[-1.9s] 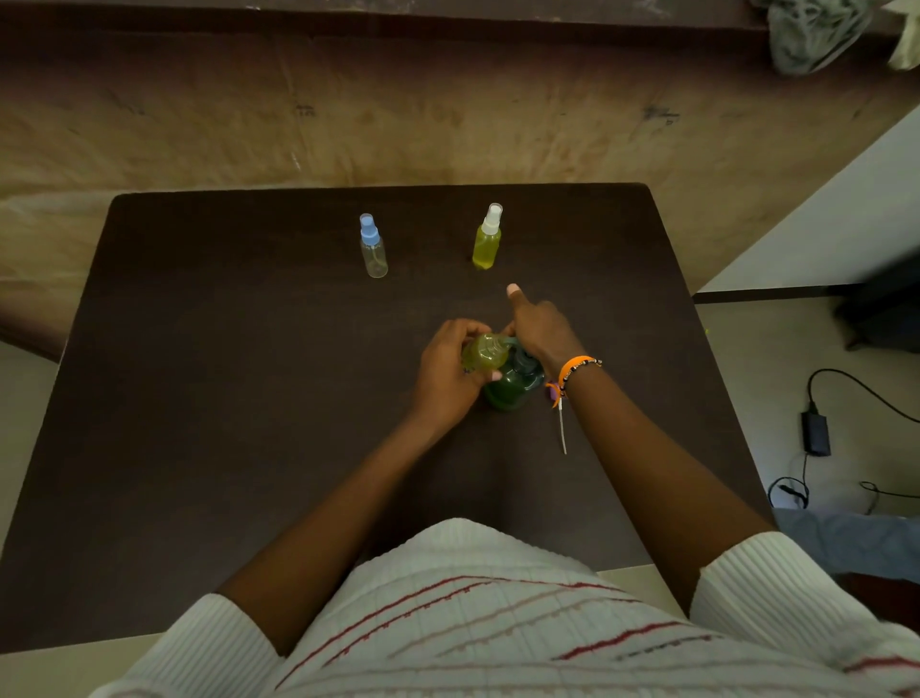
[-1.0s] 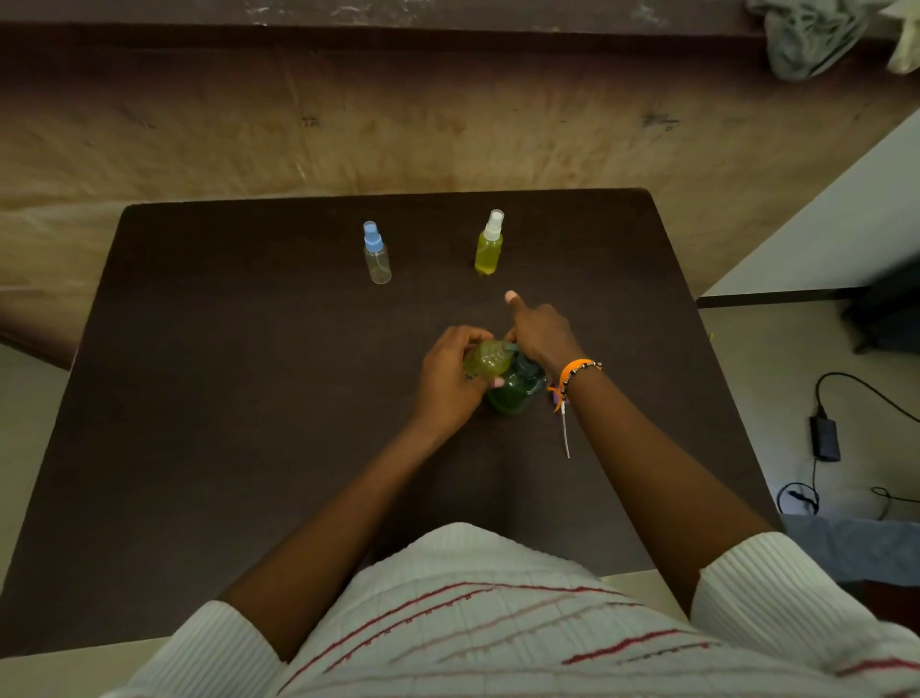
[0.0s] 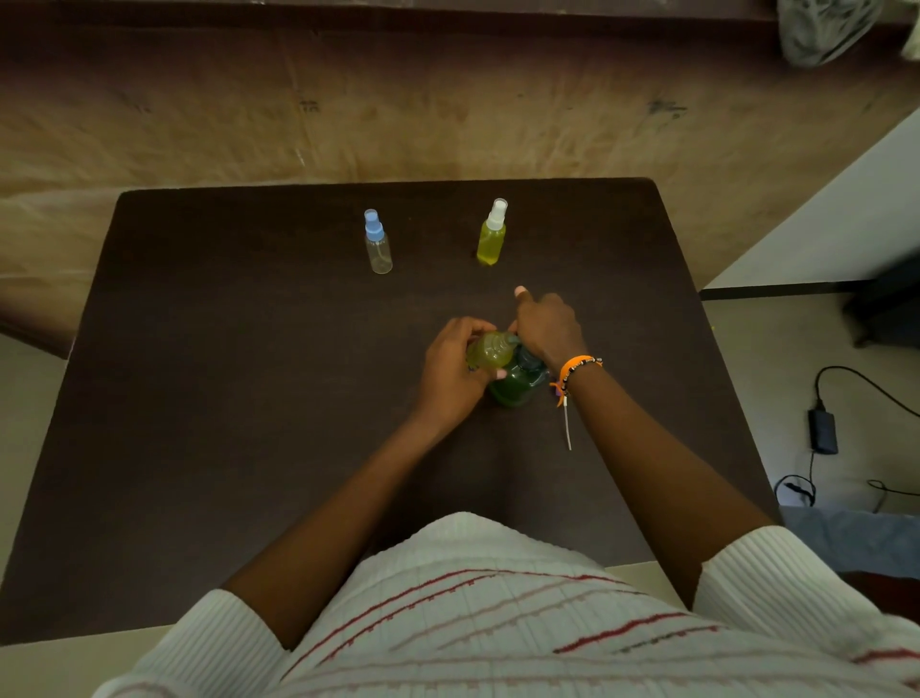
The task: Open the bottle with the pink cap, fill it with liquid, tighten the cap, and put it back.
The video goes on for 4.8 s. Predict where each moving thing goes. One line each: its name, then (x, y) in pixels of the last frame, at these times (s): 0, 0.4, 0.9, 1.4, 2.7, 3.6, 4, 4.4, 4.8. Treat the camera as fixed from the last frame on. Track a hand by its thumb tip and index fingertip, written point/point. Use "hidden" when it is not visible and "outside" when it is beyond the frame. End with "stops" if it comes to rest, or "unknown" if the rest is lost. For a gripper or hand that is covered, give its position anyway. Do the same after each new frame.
right hand: (520, 285)/(528, 311) (512, 280)/(515, 319) (512, 278)/(516, 318) (505, 280)/(511, 320) (507, 284)/(513, 318) (512, 286)/(505, 310) (519, 271)/(512, 316) (515, 272)/(508, 316) (503, 273)/(504, 323)

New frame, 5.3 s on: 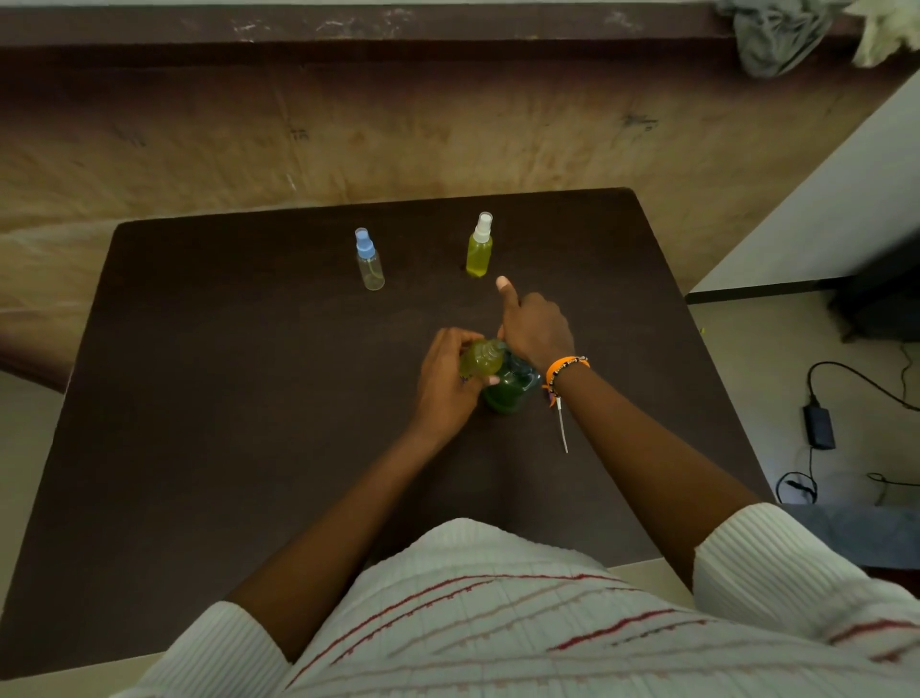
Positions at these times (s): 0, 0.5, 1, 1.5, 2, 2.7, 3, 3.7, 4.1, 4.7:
round clear bottle of yellow liquid: (482, 360) (484, 358) (483, 360) (483, 359) (481, 359) (473, 349) (471, 338) (472, 334) (465, 313) (470, 282)
pink spray cap with tube: (553, 394) (553, 394) (553, 394) (553, 394) (553, 394) (551, 352) (550, 334) (495, 241) (472, 268) (479, 216)
left hand: (496, 377)/(482, 347) (499, 378)/(485, 345) (497, 380)/(483, 346) (497, 379)/(482, 347) (498, 379)/(482, 346) (482, 352)/(471, 321) (484, 341)/(472, 305) (486, 344)/(470, 306) (483, 316)/(468, 269) (494, 279)/(478, 220)
right hand: (502, 277)/(508, 318) (500, 283)/(506, 319) (492, 286)/(501, 326) (494, 283)/(497, 325) (513, 271)/(494, 332) (545, 383)/(554, 379) (552, 333)/(553, 328) (494, 229)/(502, 202) (478, 271)/(474, 234) (492, 237)/(493, 168)

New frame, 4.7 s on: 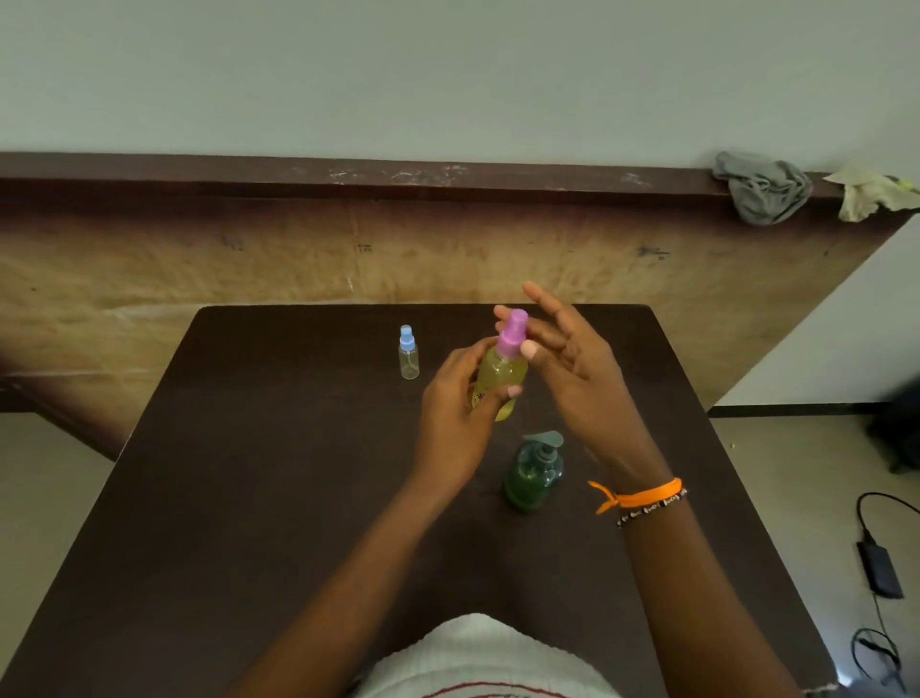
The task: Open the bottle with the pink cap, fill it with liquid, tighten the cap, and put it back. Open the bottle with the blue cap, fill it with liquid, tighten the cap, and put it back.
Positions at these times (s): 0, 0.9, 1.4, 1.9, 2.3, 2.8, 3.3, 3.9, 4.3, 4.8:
round clear bottle of yellow liquid: (500, 381) (498, 381) (492, 385) (528, 415) (521, 419) (506, 419) (472, 359) (458, 354) stops
pink spray cap with tube: (513, 332) (505, 332) (504, 340) (533, 347) (530, 352) (507, 362) (489, 329) (466, 335) stops
left hand: (522, 381)/(510, 331) (516, 381)/(503, 330) (515, 387)/(503, 335) (530, 398)/(480, 328) (520, 412)/(465, 338) (513, 416)/(454, 344) (456, 376)/(439, 345) (438, 381)/(428, 362) (436, 377)/(427, 359) (409, 387)/(403, 370)
right hand: (521, 345)/(525, 290) (526, 348)/(514, 309) (541, 326)/(522, 307) (530, 339)/(501, 314) (525, 358)/(502, 337) (499, 374)/(492, 351) (482, 353)/(487, 341) (473, 350)/(467, 343) (462, 347)/(461, 319) (425, 348)/(407, 353)

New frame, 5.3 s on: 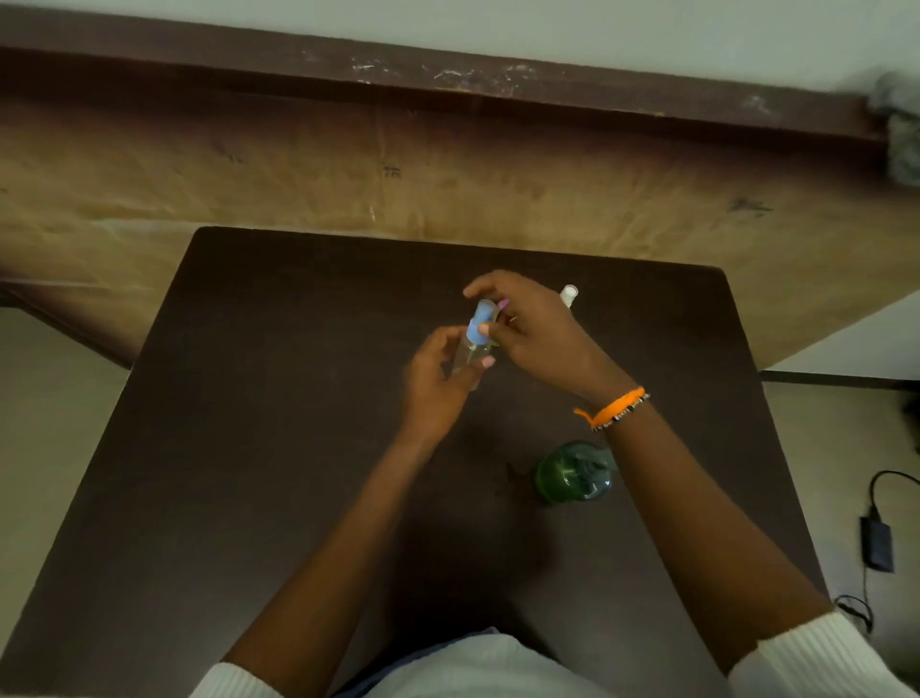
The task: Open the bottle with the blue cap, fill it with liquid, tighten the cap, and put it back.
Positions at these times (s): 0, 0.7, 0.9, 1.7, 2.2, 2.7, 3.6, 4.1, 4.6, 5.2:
slim clear bottle: (469, 358) (556, 413) (560, 409) (558, 402) (563, 403) (566, 396) (538, 418) (539, 425) (528, 435) (534, 454)
blue spray cap with tube: (482, 322) (606, 369) (610, 371) (620, 385) (633, 396) (709, 362) (629, 461) (603, 500) (613, 530) (613, 530)
left hand: (492, 356)/(480, 334) (592, 417)/(590, 375) (605, 417)/(590, 369) (593, 413)/(583, 370) (600, 414)/(587, 368) (592, 414)/(584, 371) (562, 444)/(560, 399) (565, 453)/(565, 413) (549, 469)/(549, 429) (556, 490)/(551, 446)
right hand: (486, 329)/(468, 301) (582, 370)/(575, 339) (599, 366)/(610, 310) (572, 382)/(601, 318) (576, 376)/(615, 319) (651, 344)/(670, 288) (615, 463)/(619, 442) (598, 473)/(611, 470) (635, 397)/(613, 407) (582, 380)/(553, 418)

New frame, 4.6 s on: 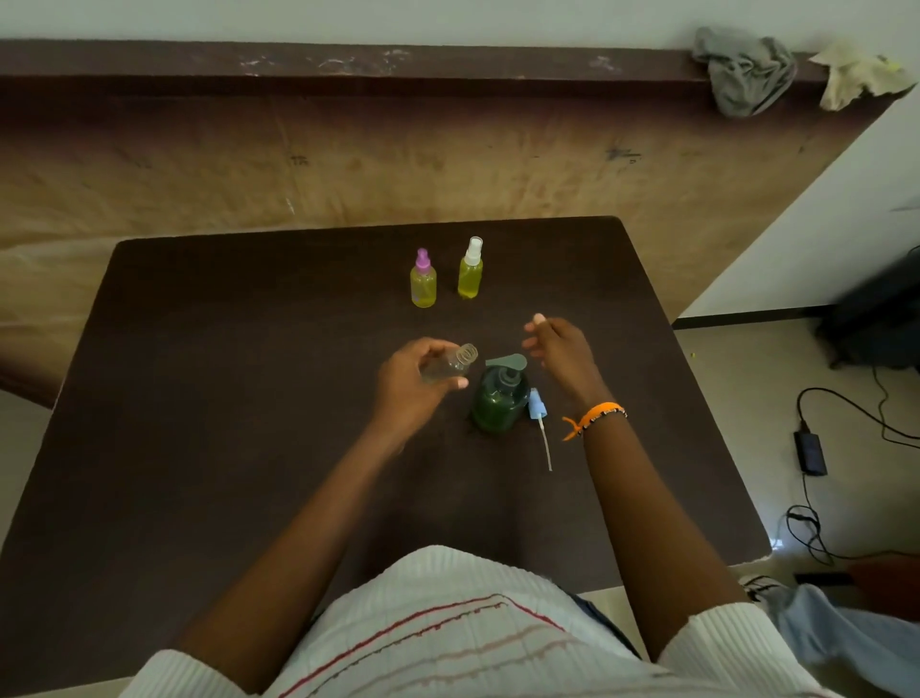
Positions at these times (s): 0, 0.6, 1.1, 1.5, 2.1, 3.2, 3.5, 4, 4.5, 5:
slim clear bottle: (450, 363) (459, 380) (465, 382) (466, 379) (470, 382) (469, 381) (470, 386) (463, 404) stops
left hand: (467, 383)/(462, 348) (478, 401)/(468, 365) (482, 403)/(475, 367) (482, 399)/(475, 363) (485, 401)/(479, 367) (486, 400)/(478, 371) (485, 403)/(478, 373) (481, 421)/(473, 388) stops
right hand: (537, 316)/(523, 330) (492, 310)/(474, 349) (494, 313)/(483, 351) (497, 309)/(481, 352) (498, 317)/(489, 353) (483, 339)/(476, 360) (496, 327)/(495, 348) (490, 337)/(501, 351) (480, 343)/(488, 367) (470, 338)/(472, 379)

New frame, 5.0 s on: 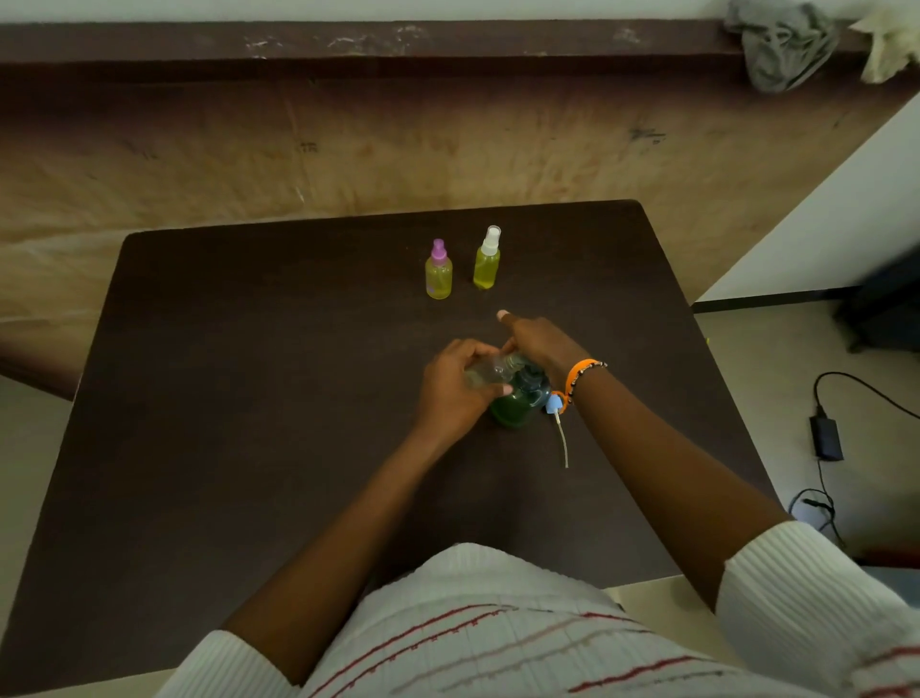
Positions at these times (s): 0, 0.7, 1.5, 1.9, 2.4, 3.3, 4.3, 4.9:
right hand: (499, 310)/(499, 351) (511, 308)/(516, 337) (511, 312)/(521, 334) (517, 312)/(530, 329) (511, 318)/(514, 339) (511, 318)/(521, 338) stops

